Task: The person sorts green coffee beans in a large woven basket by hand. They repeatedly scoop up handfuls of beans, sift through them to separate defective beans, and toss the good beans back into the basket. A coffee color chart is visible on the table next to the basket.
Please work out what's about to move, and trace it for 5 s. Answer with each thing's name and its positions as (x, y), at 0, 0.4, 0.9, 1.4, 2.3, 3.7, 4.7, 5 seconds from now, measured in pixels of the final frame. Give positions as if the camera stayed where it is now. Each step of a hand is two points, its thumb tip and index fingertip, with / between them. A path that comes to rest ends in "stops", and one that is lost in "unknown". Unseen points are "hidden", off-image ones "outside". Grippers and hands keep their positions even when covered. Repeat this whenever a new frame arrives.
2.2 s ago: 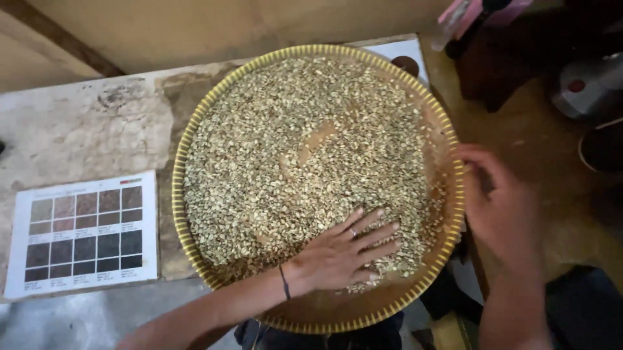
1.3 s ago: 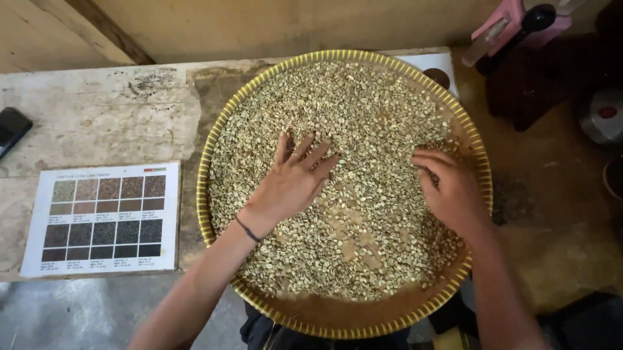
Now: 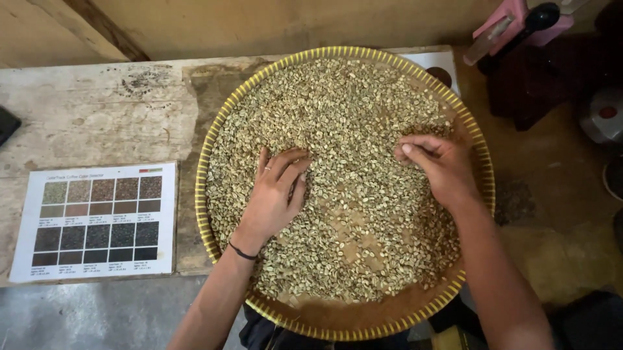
left hand: (303, 177)/(312, 163) (304, 177)/(314, 164) (341, 209)/(343, 199) (260, 155)/(264, 154) (230, 150)/(234, 151) (260, 162)/(259, 163) (295, 173)/(295, 170) (308, 181)/(312, 172)
right hand: (404, 149)/(399, 142) (403, 151)/(398, 141) (351, 210)/(344, 208) (351, 154)/(338, 148) (302, 219)/(293, 207) (304, 197)/(304, 196) (329, 176)/(330, 169) (324, 177)/(328, 166)

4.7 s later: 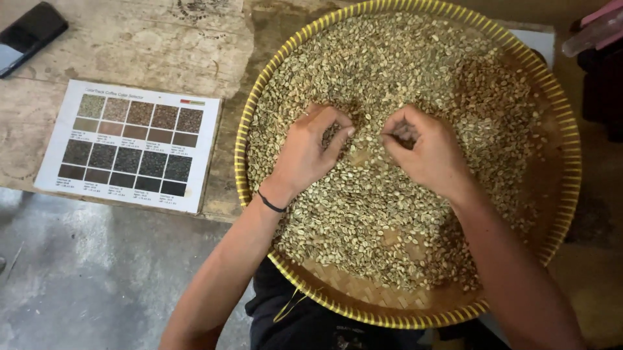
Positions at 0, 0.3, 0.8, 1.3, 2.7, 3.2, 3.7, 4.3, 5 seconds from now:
small handful of green coffee beans: hidden (376, 135) (377, 139) hidden hidden hidden (304, 121) (336, 147) (326, 141)
left hand: (352, 131)/(353, 128) (367, 143)/(375, 132) (368, 146)/(378, 139) (305, 94)/(312, 92) (294, 86)/(308, 89) (301, 90)/(307, 87) (330, 104)/(332, 103) (345, 122)/(357, 139) (294, 99)/(311, 97)
right hand: (386, 144)/(390, 136) (385, 142)/(393, 130) (380, 145)/(396, 139) (349, 189)/(345, 184) (433, 101)/(428, 94) (419, 111)/(416, 100) (356, 158)/(355, 153) (349, 146)/(350, 144) (366, 155)/(365, 151)

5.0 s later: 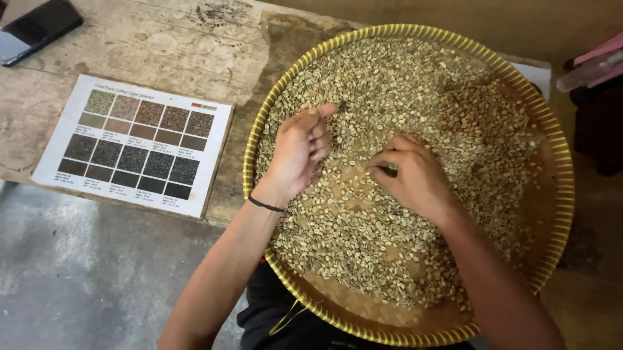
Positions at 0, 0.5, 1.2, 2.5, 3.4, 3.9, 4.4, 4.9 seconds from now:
small handful of green coffee beans: (340, 154) (333, 149) hidden (347, 168) (337, 164) hidden hidden hidden
left hand: (314, 112)/(331, 111) (339, 123)/(355, 131) (298, 103)/(305, 126) (350, 125)/(377, 145) (347, 134)/(365, 149) (317, 109)/(309, 133) (322, 111)/(314, 134) (333, 119)/(326, 140)
right hand: (377, 171)/(376, 166) (375, 168)/(376, 164) (340, 173)/(337, 169) (371, 159)/(371, 156) (402, 146)/(385, 136) (415, 162)/(403, 160) (393, 181)/(402, 180) (383, 181)/(385, 180)

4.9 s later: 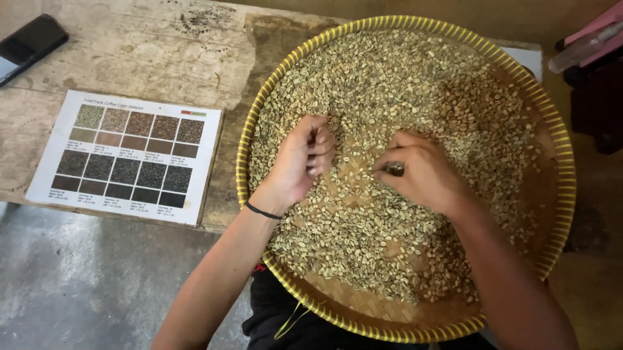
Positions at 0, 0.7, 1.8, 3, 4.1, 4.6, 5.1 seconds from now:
left hand: (323, 118)/(317, 139) (357, 140)/(367, 167) (267, 104)/(279, 127) (239, 104)/(262, 129) (341, 147)/(334, 160) (354, 157)/(346, 173) (353, 152)/(347, 174)
right hand: (379, 177)/(381, 176) (354, 175)/(357, 171) (312, 209)/(297, 178) (278, 219)/(277, 185) (388, 147)/(392, 123) (421, 207)/(409, 184) (465, 194)/(485, 165)

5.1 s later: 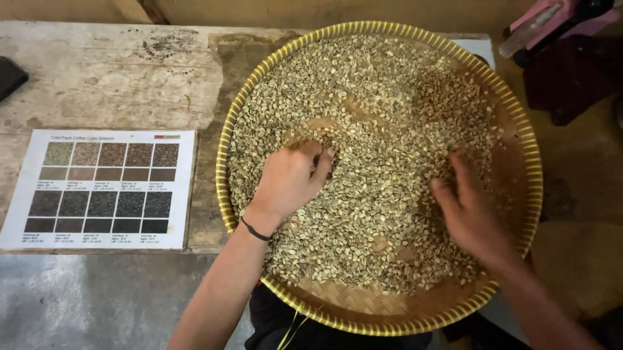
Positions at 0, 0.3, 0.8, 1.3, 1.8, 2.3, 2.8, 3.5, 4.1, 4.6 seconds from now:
left hand: (326, 153)/(324, 175) (329, 151)/(322, 164) (311, 135)/(306, 154) (310, 134)/(306, 154) (316, 139)/(310, 158) (317, 141)/(312, 159) (329, 147)/(323, 163) (378, 168)/(374, 164) (350, 107)/(360, 125) (364, 125)/(376, 132)
right hand: (436, 178)/(452, 149) (370, 172)/(389, 130) (305, 201)/(309, 157) (316, 237)/(300, 221) (402, 157)/(395, 159) (395, 154)/(400, 157) (394, 162)/(388, 160) (403, 169)/(392, 167) (407, 147)/(397, 148) (387, 124)/(379, 120)

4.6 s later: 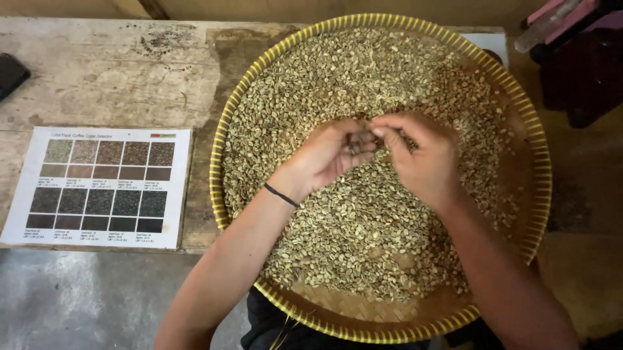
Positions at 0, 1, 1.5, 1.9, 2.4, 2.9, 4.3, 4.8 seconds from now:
left hand: (360, 126)/(373, 133) (314, 91)/(321, 117) (320, 96)/(329, 121) (320, 96)/(332, 122) (320, 90)/(328, 119) (324, 98)/(334, 127) (445, 181)/(432, 154) (589, 324)/(555, 250)
right hand: (383, 126)/(375, 122) (386, 148)/(381, 143) (405, 132)/(398, 123) (416, 128)/(406, 122) (402, 129)/(394, 119) (400, 134)/(404, 129) (443, 157)/(391, 140) (494, 234)/(446, 208)

